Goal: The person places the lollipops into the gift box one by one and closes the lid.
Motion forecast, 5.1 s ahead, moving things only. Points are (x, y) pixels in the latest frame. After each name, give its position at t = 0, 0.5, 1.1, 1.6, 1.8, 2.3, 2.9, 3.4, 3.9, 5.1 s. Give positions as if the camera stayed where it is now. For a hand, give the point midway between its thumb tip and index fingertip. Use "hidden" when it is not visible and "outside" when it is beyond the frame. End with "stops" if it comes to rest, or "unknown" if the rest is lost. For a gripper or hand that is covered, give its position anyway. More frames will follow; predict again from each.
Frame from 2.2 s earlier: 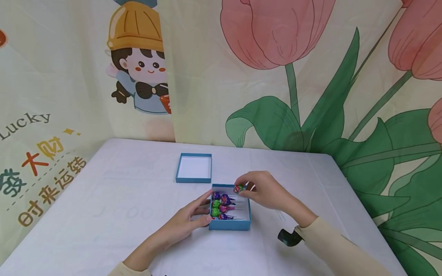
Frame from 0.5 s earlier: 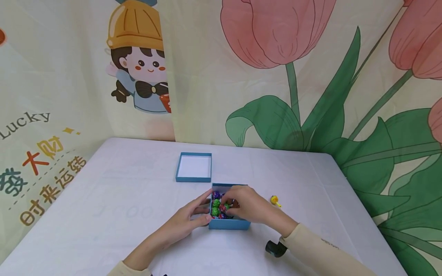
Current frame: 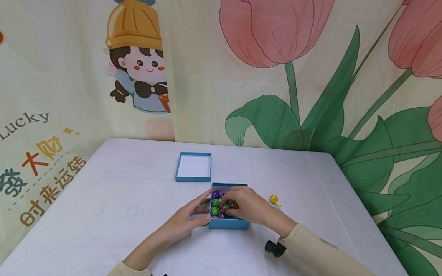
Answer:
yellow and pink wrapped lollipop: (275, 200) (275, 200) (275, 200) (275, 200) (275, 200) (274, 198) (275, 198) (272, 195) (258, 190) (229, 194)
right hand: (212, 208) (214, 205) (233, 191) (249, 189) (252, 189) (258, 196) (261, 199) (258, 196) (244, 192) (217, 194)

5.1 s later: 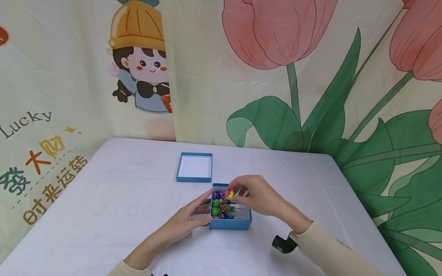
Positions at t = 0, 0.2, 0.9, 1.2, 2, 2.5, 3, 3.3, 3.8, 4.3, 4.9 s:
yellow and pink wrapped lollipop: (230, 194) (227, 198) (226, 211) (225, 213) (226, 215) stops
right hand: (218, 195) (216, 199) (213, 211) (213, 212) (214, 215) (215, 215) (216, 215) (218, 212) (224, 187) (217, 160) (206, 160)

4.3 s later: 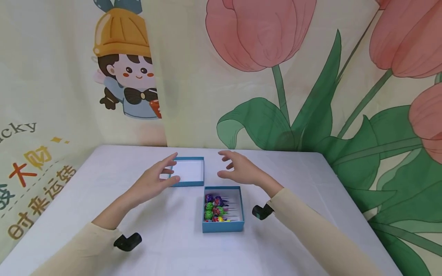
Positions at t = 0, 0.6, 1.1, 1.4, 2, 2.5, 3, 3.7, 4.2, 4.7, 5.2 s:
blue gift box lid: (187, 171) (187, 171) (187, 171) (186, 171) (186, 171) (193, 165) (209, 158) (224, 165) (223, 173) stops
left hand: (170, 165) (163, 160) (163, 165) (163, 167) (163, 169) (170, 163) (184, 158) (195, 162) stops
right hand: (207, 163) (197, 163) (193, 168) (192, 170) (192, 170) (199, 163) (215, 156) (230, 161) stops

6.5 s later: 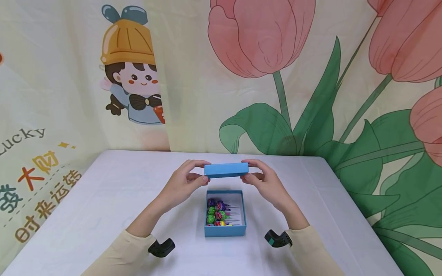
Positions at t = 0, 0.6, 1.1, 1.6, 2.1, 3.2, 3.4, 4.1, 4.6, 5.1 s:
blue gift box lid: (227, 169) (226, 172) (225, 171) (225, 175) (225, 182) (227, 191) (227, 192) (227, 199) (226, 203) (226, 206)
left hand: (199, 170) (198, 170) (197, 172) (197, 176) (197, 180) (198, 189) (198, 190) (197, 197) (196, 201) (195, 204)
right hand: (232, 167) (231, 169) (232, 170) (232, 174) (231, 181) (233, 190) (234, 192) (233, 198) (233, 203) (233, 205)

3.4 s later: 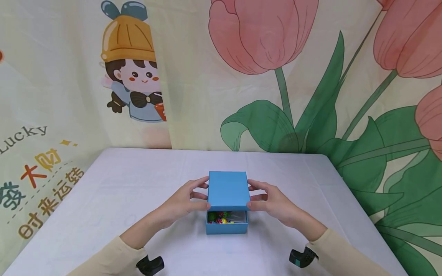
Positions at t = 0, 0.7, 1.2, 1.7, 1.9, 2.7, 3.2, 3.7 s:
blue gift box lid: (229, 190) (228, 197) (228, 201) (227, 204) (227, 204) (227, 206) (227, 207) hidden
left hand: (199, 188) (198, 195) (197, 199) (197, 202) stops
right hand: (235, 190) (235, 196) (234, 201) (234, 203) (234, 204) stops

